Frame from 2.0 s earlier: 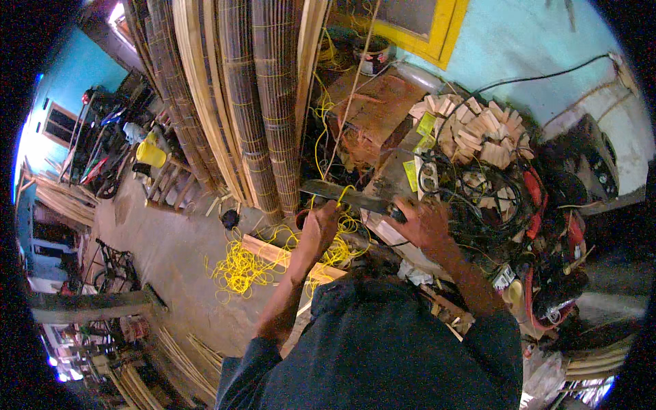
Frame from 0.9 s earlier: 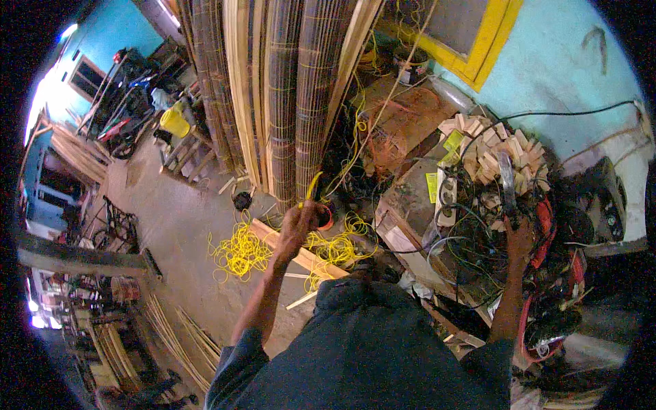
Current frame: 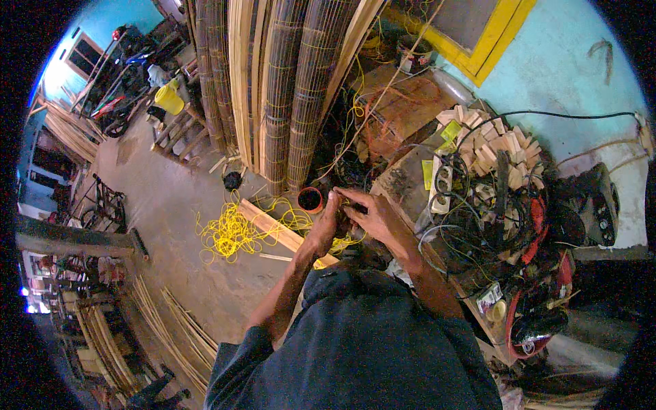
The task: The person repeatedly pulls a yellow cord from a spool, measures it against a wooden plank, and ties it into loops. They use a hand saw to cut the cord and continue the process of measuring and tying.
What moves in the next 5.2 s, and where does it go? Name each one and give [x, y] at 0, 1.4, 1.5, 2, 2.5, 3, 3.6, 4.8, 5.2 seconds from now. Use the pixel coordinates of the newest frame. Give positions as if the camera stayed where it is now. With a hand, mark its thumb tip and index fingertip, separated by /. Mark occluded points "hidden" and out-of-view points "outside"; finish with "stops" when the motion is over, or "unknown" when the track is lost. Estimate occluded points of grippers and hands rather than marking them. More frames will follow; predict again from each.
tangled length of yellow cord: [256, 230] [268, 230] [268, 230] [255, 227] [255, 237] [258, 232] [269, 234] [268, 233] [223, 244]
left hand: [337, 198]/[350, 206] [329, 216]/[328, 209] [331, 219]/[328, 208] [342, 217]/[347, 222] [357, 230]/[357, 229] [337, 225]/[340, 240] [319, 280]/[313, 274] [260, 287]/[257, 287] [121, 327]/[117, 329]
right hand: [345, 209]/[341, 196] [350, 215]/[350, 211] [346, 224]/[345, 218] [355, 220]/[353, 212] [360, 218]/[357, 223] [398, 184]/[402, 175] [417, 290]/[424, 293] [381, 296]/[388, 299] [297, 277]/[302, 276]

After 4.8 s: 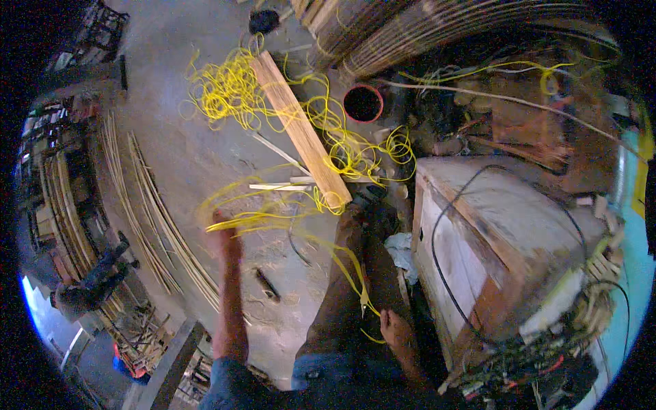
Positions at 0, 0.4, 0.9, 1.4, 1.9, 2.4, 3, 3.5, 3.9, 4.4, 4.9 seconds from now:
tangled length of yellow cord: [272, 133] [200, 134] [197, 128] [233, 110] stops
long yellow cord from spool: [548, 78] [548, 78] [548, 78] [548, 78] [548, 78] [554, 34] [509, 29] [530, 102] [509, 180] [470, 247] [461, 268]
left hand: [227, 226]/[223, 224] [49, 301]/[47, 297] unknown
right hand: [384, 315]/[388, 317] [298, 326]/[305, 316] [253, 365]/[255, 347] [355, 245]/[357, 238] [548, 269]/[549, 261] [529, 260]/[531, 256] [519, 257]/[524, 248] [547, 268]/[550, 254] [483, 274]/[486, 250] [454, 280]/[462, 244] [523, 264]/[535, 240]

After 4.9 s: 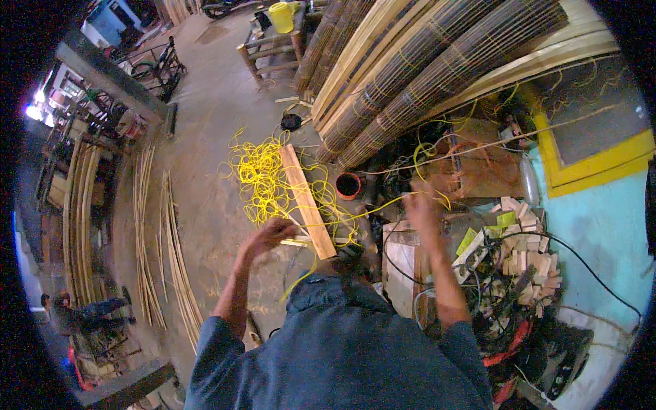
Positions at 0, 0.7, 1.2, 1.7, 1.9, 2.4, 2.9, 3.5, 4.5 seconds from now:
long yellow cord from spool: [379, 208] [349, 210] [346, 222] [321, 223] [301, 228] [231, 327] [320, 215] [273, 346] [271, 284]
left hand: [295, 228]/[291, 236] [324, 231]/[321, 236] [294, 223]/[291, 236] [255, 194]/[261, 195] [228, 190]/[235, 188] [101, 275]/[101, 279] [286, 230]/[305, 232] [125, 270]/[127, 275] [129, 259]/[130, 262]
right hand: [403, 197]/[407, 189] [333, 230]/[334, 220] [397, 213]/[394, 221] [369, 240]/[372, 247] [368, 252]/[372, 258] [513, 254]/[515, 250] [291, 233]/[298, 235] [526, 264]/[527, 263] [510, 249]/[510, 246]

